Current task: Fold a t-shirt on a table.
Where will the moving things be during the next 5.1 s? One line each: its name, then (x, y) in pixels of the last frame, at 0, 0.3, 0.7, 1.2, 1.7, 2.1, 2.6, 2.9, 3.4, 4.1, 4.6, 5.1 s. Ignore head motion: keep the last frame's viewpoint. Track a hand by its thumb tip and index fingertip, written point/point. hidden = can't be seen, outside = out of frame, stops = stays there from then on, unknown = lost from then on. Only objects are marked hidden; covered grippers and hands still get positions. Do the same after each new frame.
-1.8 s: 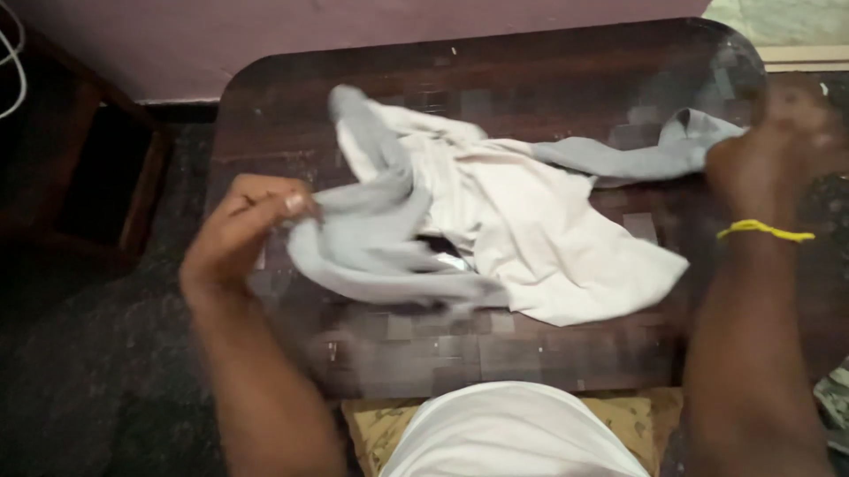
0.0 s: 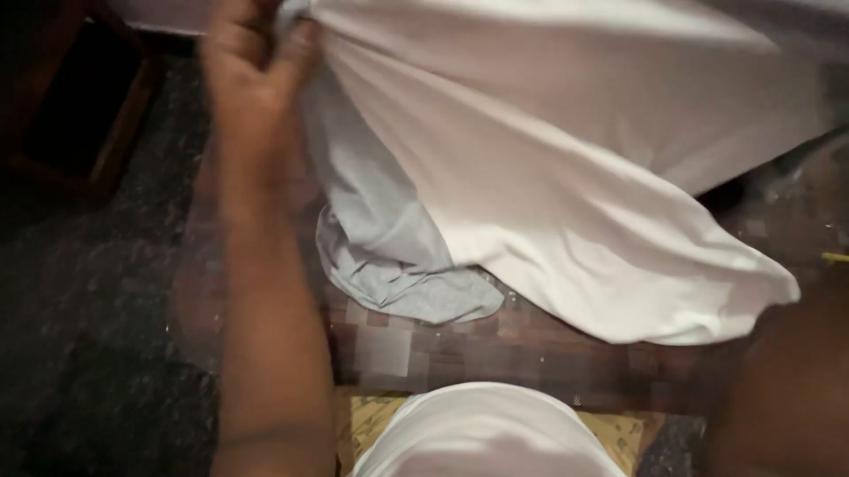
white t-shirt with long grey sleeves: (544, 152) (554, 204) (531, 222) (534, 210) (533, 216) (538, 218) (557, 211) (560, 210) (557, 218) (554, 217) (616, 119) outside
left hand: (323, 34)/(314, 18) (325, 219)/(337, 183) (364, 234)/(354, 199) (372, 250)/(360, 230) (433, 232)/(432, 207) (363, 176)/(372, 147) (429, 182)/(438, 156) (430, 183)/(431, 168) (446, 152)/(443, 152) (423, 187)/(425, 166) outside outside

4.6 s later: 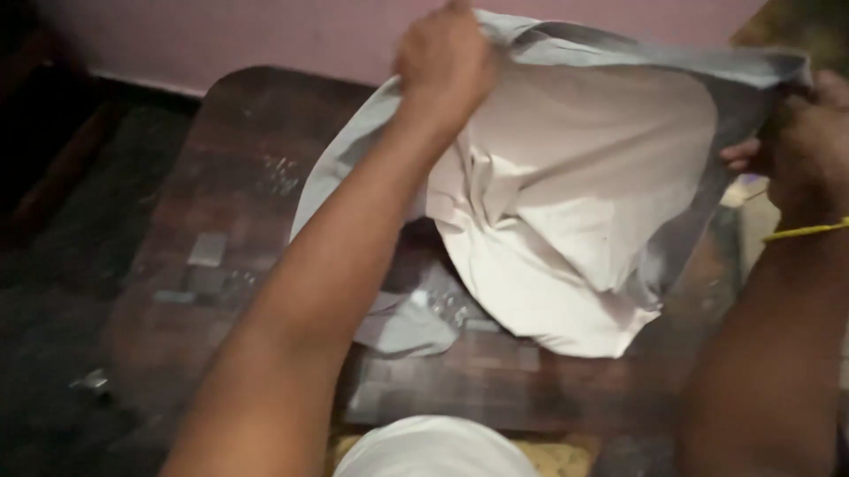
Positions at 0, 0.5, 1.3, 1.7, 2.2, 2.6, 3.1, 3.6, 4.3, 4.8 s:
white t-shirt with long grey sleeves: (557, 186) (840, 120) (486, 229) (492, 229) (488, 252) (462, 266) (460, 276) (454, 240) (451, 233) (463, 239)
left hand: (476, 48)/(474, 35) (548, 44)/(551, 55) (321, 192)/(309, 163) (504, 376)/(510, 346) (381, 333)/(373, 338) (321, 197)/(285, 182) (296, 167)/(287, 156) (268, 97)/(235, 70) (280, 215)/(268, 209) (289, 251)/(237, 218)

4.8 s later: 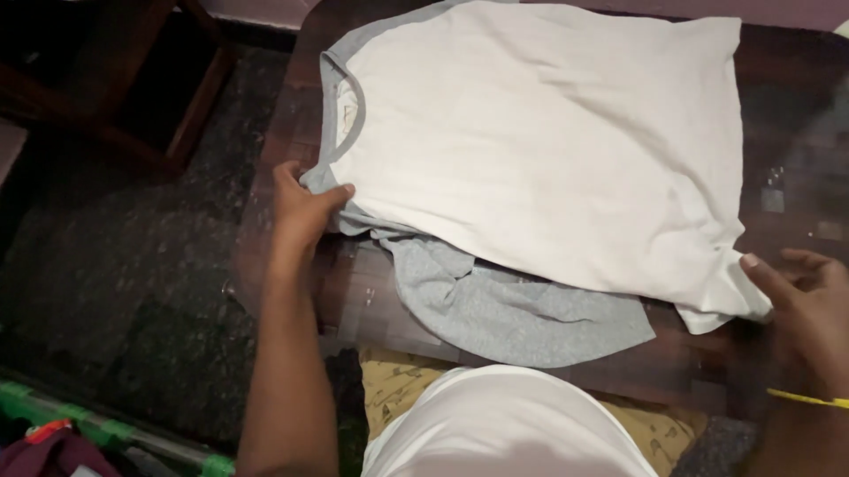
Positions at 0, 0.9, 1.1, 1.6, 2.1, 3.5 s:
white t-shirt with long grey sleeves: (531, 172) (534, 192) (524, 198) (550, 202) (534, 212) (503, 187)
left hand: (349, 191)/(302, 161) (339, 118)/(304, 104) (353, 121)/(335, 119) (332, 109)/(330, 87) (356, 124)/(318, 105) (336, 121)/(329, 117)
right hand: (755, 260)/(792, 253) (740, 137)/(756, 126) (712, 102)/(736, 98) (730, 80)/(738, 58) (726, 91)/(720, 52) (696, 104)/(703, 65)

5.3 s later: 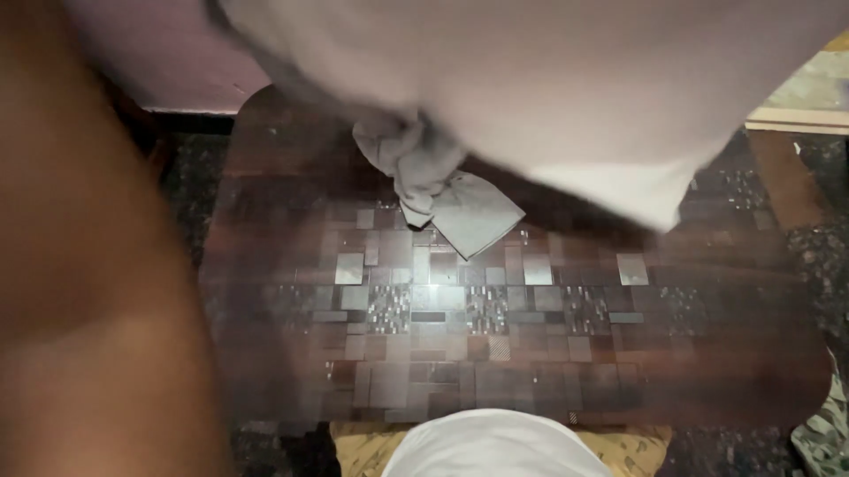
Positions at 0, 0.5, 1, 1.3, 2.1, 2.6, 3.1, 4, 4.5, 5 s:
white t-shirt with long grey sleeves: hidden hidden (512, 131) (474, 188) (473, 191) (478, 196) (470, 231) (475, 260) (477, 269) (488, 256)

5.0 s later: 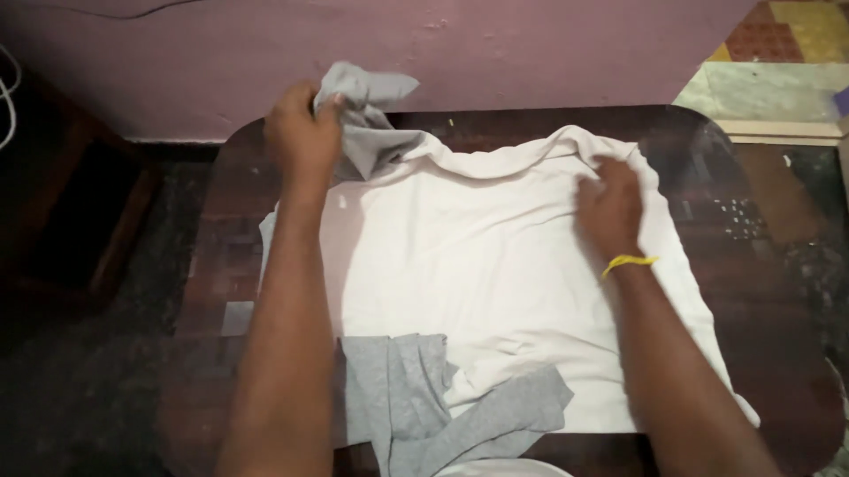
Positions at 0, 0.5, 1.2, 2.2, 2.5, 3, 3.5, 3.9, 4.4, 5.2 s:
white t-shirt with long grey sleeves: (491, 291) (480, 273) (481, 300) (464, 313) (446, 323) (460, 305) (457, 315) (492, 319) (495, 305) (470, 312)
left hand: (343, 94)/(325, 93) (288, 42)/(280, 42) (381, 265)/(377, 251) (294, 192)/(292, 184) (280, 191)/(276, 176) (264, 190)/(276, 170) (300, 177)/(297, 169) (449, 243)/(453, 225) (420, 199)/(426, 193) (394, 207)/(385, 199)
right hand: (578, 181)/(592, 159) (642, 90)/(648, 85) (659, 181)/(664, 172) (429, 197)/(436, 186) (544, 328)/(526, 289) (508, 300)/(514, 298) (629, 202)/(625, 185) (672, 196)/(676, 187) (680, 181)/(681, 172) (698, 197)/(686, 198)

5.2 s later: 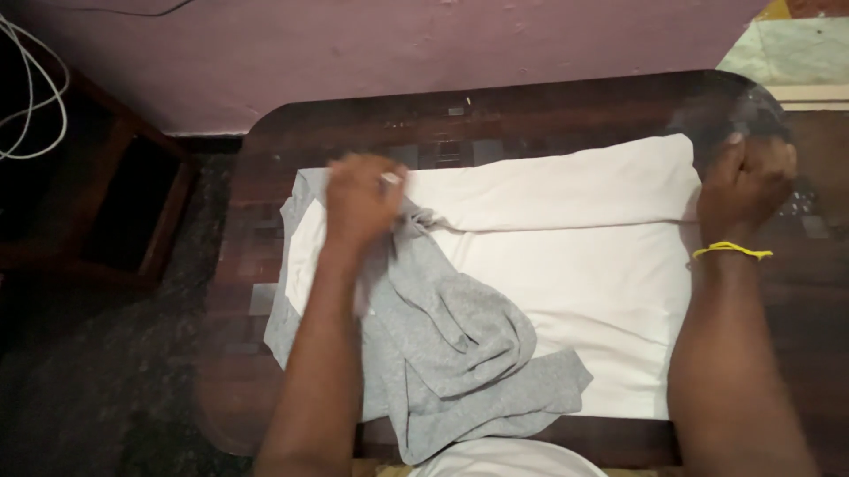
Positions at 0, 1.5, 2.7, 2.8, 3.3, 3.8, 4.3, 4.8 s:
white t-shirt with long grey sleeves: (484, 285) (502, 272) (513, 266) (508, 269) (501, 265) (506, 273) (502, 274) (493, 265)
left hand: (404, 181)/(396, 174) (307, 179)/(299, 147) (425, 207)/(425, 205) (430, 212)/(426, 209) (386, 179)/(347, 150) (392, 178)/(358, 150) (278, 179)/(255, 161) (365, 175)/(354, 177)
right hand: (731, 159)/(718, 162) (366, 243)/(372, 234) (636, 167)/(659, 139) (636, 166)/(658, 139) (575, 167)/(592, 130) (536, 180)/(546, 141) (641, 158)/(668, 126) (494, 265)/(495, 244)

